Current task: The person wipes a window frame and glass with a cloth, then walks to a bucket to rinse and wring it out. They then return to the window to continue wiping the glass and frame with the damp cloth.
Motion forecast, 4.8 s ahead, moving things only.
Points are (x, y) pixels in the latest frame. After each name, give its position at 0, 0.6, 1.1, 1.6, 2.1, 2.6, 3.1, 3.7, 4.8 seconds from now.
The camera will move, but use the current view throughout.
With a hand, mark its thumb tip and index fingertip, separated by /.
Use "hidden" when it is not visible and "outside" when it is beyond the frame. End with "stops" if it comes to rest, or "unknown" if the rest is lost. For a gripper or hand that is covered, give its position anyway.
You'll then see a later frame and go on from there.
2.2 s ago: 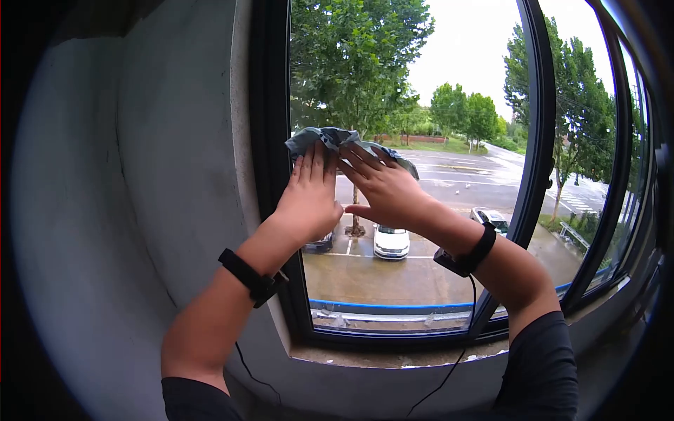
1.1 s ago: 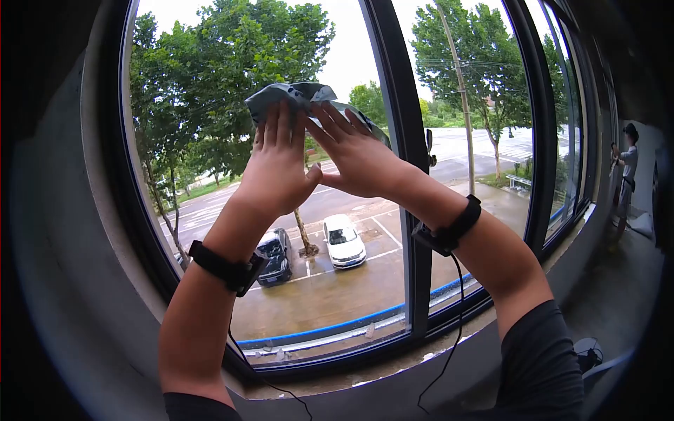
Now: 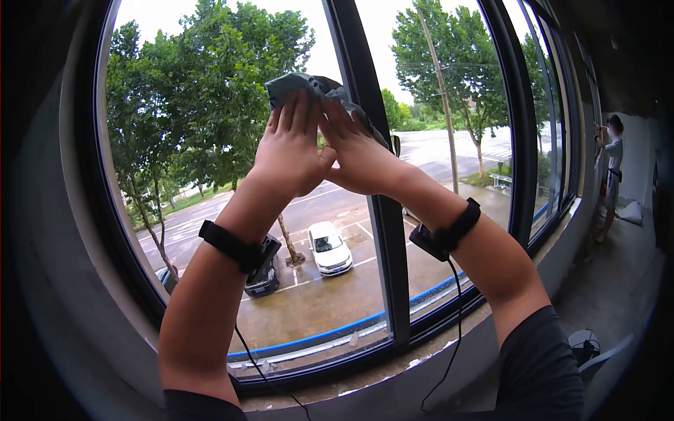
gray-blue cleaning cloth: (318, 93) (210, 108) (138, 140) (112, 147) (112, 164) (121, 203) (142, 247) (166, 286) (119, 176)
left hand: (328, 144)/(310, 98) (226, 157)/(206, 113) (149, 186)/(134, 147) (125, 185)/(112, 152) (123, 201)/(110, 172) (131, 242)/(119, 213) (156, 287)/(138, 257) (189, 327)/(160, 295) (128, 225)/(113, 186)

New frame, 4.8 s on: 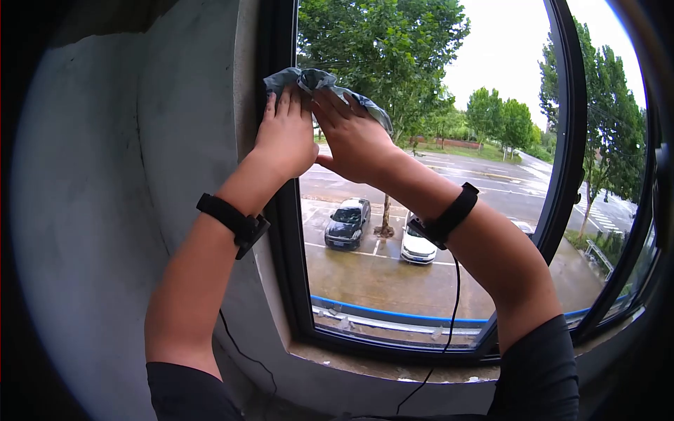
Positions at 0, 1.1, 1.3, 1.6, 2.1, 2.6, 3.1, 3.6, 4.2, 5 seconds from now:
gray-blue cleaning cloth: (318, 84) (379, 40) (442, 43) (513, 60) (561, 138) (528, 205) (420, 147) (331, 122) (333, 88) (410, 51)
left hand: (307, 138)/(302, 92) (343, 88)/(357, 42) (403, 86)/(424, 42) (488, 104)/(505, 60) (530, 177)/(555, 140) (495, 245)/(520, 213) (396, 205)/(408, 154) (315, 176)/(321, 132) (321, 143)/(320, 93) (378, 97)/(389, 47)
right hand: (312, 155)/(315, 99) (362, 104)/(372, 52) (423, 107)/(435, 51) (495, 126)/(511, 71) (526, 196)/(556, 151) (490, 266)/(520, 222) (406, 224)/(415, 170) (337, 175)/(327, 142) (330, 142)/(327, 103) (390, 115)/(401, 64)

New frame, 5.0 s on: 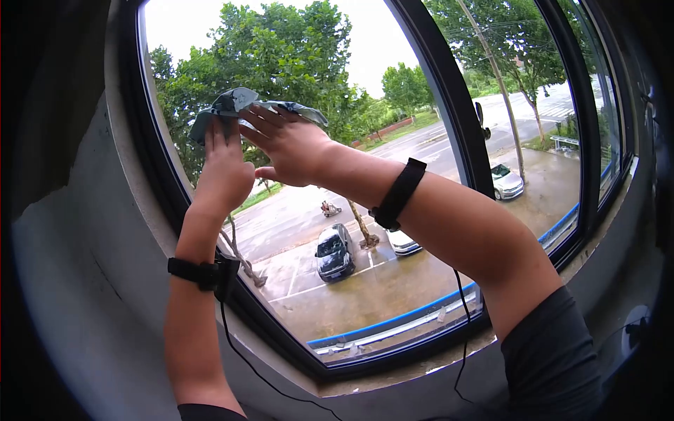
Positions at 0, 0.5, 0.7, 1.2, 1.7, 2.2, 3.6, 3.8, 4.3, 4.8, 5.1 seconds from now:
gray-blue cleaning cloth: (244, 107) (321, 89) (313, 97) (226, 138) (194, 161) (221, 215) (389, 275) (403, 253) (369, 161) (383, 96) (416, 142)
left hand: (241, 163)/(228, 115) (318, 147)/(307, 92) (318, 160)/(302, 108) (250, 197)/(221, 154) (220, 203)/(192, 174) (247, 254)/(221, 228) (408, 312)/(386, 283) (422, 296)/(398, 263) (383, 219)/(363, 172) (373, 157)/(379, 105) (407, 199)/(414, 151)
right hand: (255, 173)/(243, 124) (335, 156)/(320, 105) (333, 150)/(313, 109) (247, 179)/(223, 143) (212, 202)/(192, 169) (247, 256)/(223, 223) (401, 309)/(389, 281) (412, 296)/(402, 263) (376, 220)/(368, 169) (369, 156)/(378, 101) (406, 198)/(414, 150)

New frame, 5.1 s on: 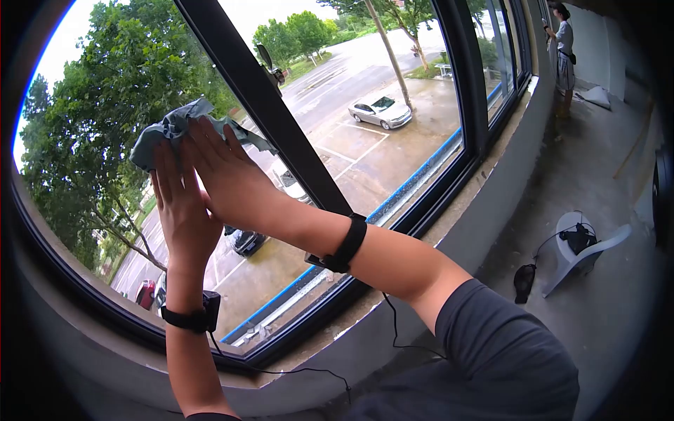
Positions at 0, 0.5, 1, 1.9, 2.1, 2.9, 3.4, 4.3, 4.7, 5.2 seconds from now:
gray-blue cleaning cloth: (190, 126) (265, 198) (308, 270) (244, 340) (242, 342) (237, 325) (186, 283) (67, 106) (117, 28) (104, 59)
left hand: (202, 190)/(183, 140) (277, 245)/(261, 209) (322, 307)/(306, 281) (270, 359)/(248, 348) (271, 362)/(248, 350) (283, 346)/(243, 335) (250, 309)/(200, 294) (83, 164)/(64, 132) (119, 83)/(112, 40) (125, 115)/(102, 76)
right hand: (199, 191)/(188, 137) (276, 242)/(269, 202) (319, 304)/(312, 275) (262, 361)/(246, 345) (255, 361)/(239, 350) (249, 345)/(228, 338) (214, 304)/(182, 293) (79, 154)/(64, 113) (121, 81)/(123, 25) (123, 106)/(114, 54)

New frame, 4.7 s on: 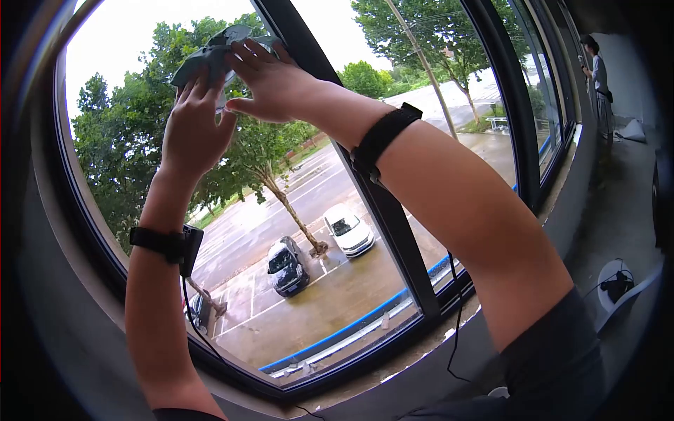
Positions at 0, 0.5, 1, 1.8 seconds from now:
gray-blue cleaning cloth: (223, 53) (208, 79) (107, 161) (119, 244)
left hand: (224, 108)/(219, 64) (228, 140)/(206, 96) (136, 214)/(110, 176) (158, 290)/(128, 259)
right hand: (224, 106)/(227, 51) (222, 131)/(217, 78) (124, 201)/(108, 158) (142, 276)/(119, 251)

